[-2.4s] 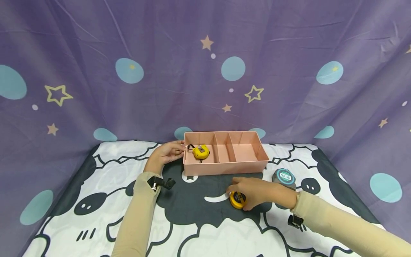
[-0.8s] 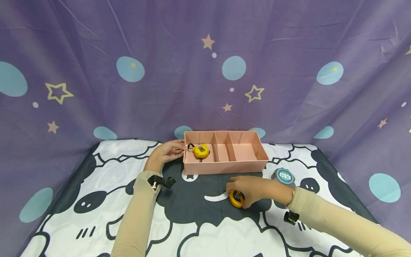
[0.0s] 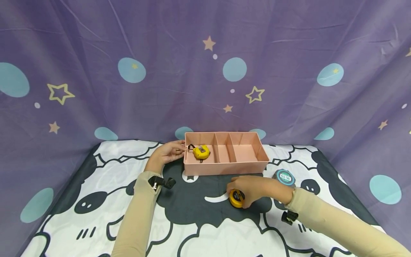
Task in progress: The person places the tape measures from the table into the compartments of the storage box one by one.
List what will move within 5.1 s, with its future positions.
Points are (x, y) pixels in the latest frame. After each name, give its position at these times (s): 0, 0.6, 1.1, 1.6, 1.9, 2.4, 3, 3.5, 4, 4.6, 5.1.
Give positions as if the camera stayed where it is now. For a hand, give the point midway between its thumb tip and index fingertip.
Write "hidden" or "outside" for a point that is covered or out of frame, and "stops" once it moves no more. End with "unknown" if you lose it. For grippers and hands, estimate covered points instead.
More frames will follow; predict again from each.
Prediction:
orange-yellow tape measure with dark label: (237, 198) (236, 192) (238, 189) (237, 181) (236, 178) (236, 168) (235, 157) (235, 151) (229, 148) (227, 146) (226, 146)
right hand: (231, 202) (230, 195) (231, 191) (231, 185) (230, 182) (229, 172) (228, 160) (227, 155) (223, 150) (219, 150) (219, 150)

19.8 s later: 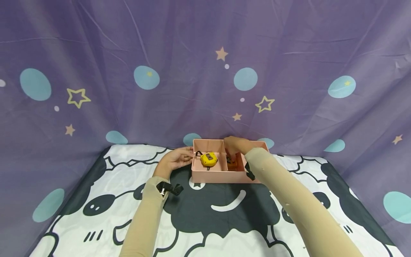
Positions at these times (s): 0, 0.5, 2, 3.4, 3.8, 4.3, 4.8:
right hand: (226, 158) (226, 156) (241, 156) (277, 172) (279, 178) (282, 184) (283, 187)

